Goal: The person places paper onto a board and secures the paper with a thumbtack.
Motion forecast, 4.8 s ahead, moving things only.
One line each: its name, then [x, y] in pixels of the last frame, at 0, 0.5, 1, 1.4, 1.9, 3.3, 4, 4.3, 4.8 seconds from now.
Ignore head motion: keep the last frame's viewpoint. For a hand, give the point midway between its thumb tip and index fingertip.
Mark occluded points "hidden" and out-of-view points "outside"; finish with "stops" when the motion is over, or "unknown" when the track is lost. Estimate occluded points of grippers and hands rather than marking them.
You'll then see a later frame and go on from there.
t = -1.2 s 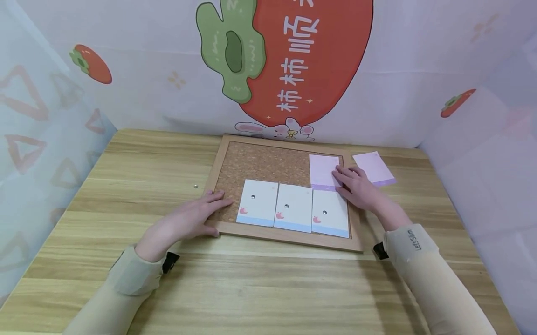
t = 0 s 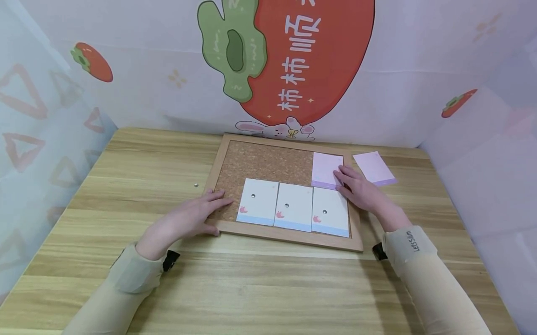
metal thumbtack: [196, 185] [196, 185] [196, 185] [196, 185] [196, 185] [201, 183] [225, 174] [231, 174] [247, 176]
left hand: [221, 217] [222, 216] [203, 193] [191, 185] [192, 185] [194, 184] [218, 175] [224, 177] [241, 177]

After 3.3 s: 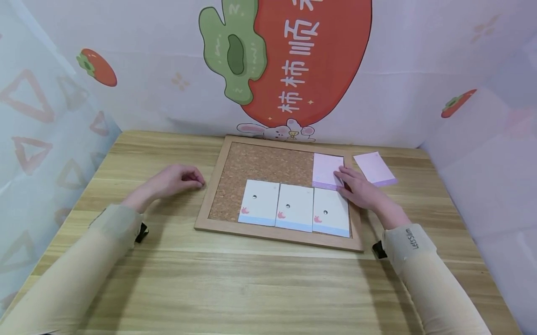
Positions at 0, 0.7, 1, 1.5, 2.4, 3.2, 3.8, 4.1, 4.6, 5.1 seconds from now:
metal thumbtack: [203, 184] [226, 175] [232, 175] [248, 177] [286, 177] [308, 174] [312, 172] [314, 172] [322, 172] [328, 172]
left hand: [197, 185] [220, 176] [226, 178] [242, 178] [279, 181] [302, 174] [310, 174] [309, 173] [317, 174] [325, 171]

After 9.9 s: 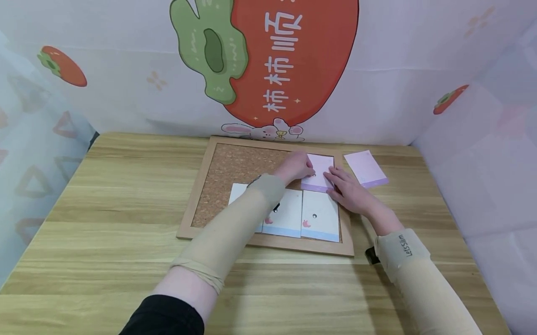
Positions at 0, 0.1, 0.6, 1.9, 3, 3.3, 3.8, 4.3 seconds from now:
left hand: [310, 172] [310, 171] [304, 167] [211, 168] [195, 182] stops
right hand: [323, 183] [323, 183] [323, 183] [323, 183] [332, 173] [350, 167] [370, 170] [370, 176]

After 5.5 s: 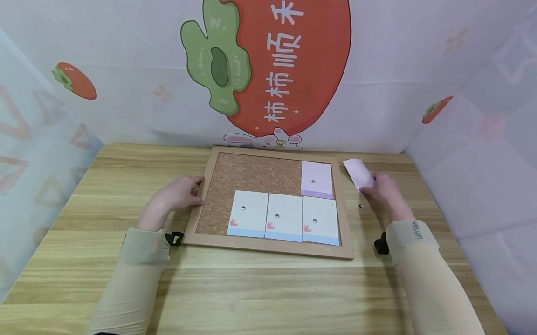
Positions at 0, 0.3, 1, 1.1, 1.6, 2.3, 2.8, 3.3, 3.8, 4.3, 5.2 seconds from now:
purple note paper: [359, 174] [360, 176] [365, 180] [368, 180] [367, 167] [347, 162] [322, 164] [301, 167] [290, 171] [286, 172] [285, 175]
right hand: [364, 185] [365, 185] [376, 176] [379, 176] [375, 171] [353, 169] [329, 169] [309, 172] [298, 173] [295, 171] [290, 175]

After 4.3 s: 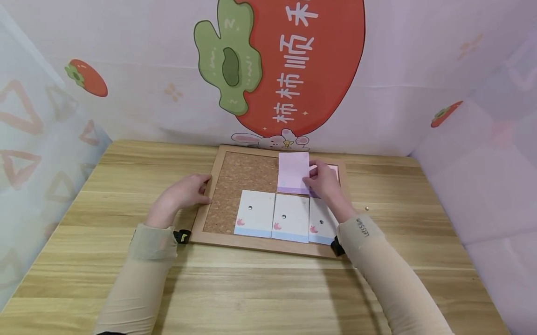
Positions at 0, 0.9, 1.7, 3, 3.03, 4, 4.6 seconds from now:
left hand: [206, 187] [206, 187] [207, 187] [246, 186] [249, 186] [277, 191] [276, 191]
right hand: [302, 172] [297, 176] [296, 183] [299, 187] [299, 187] [300, 188] [325, 179]

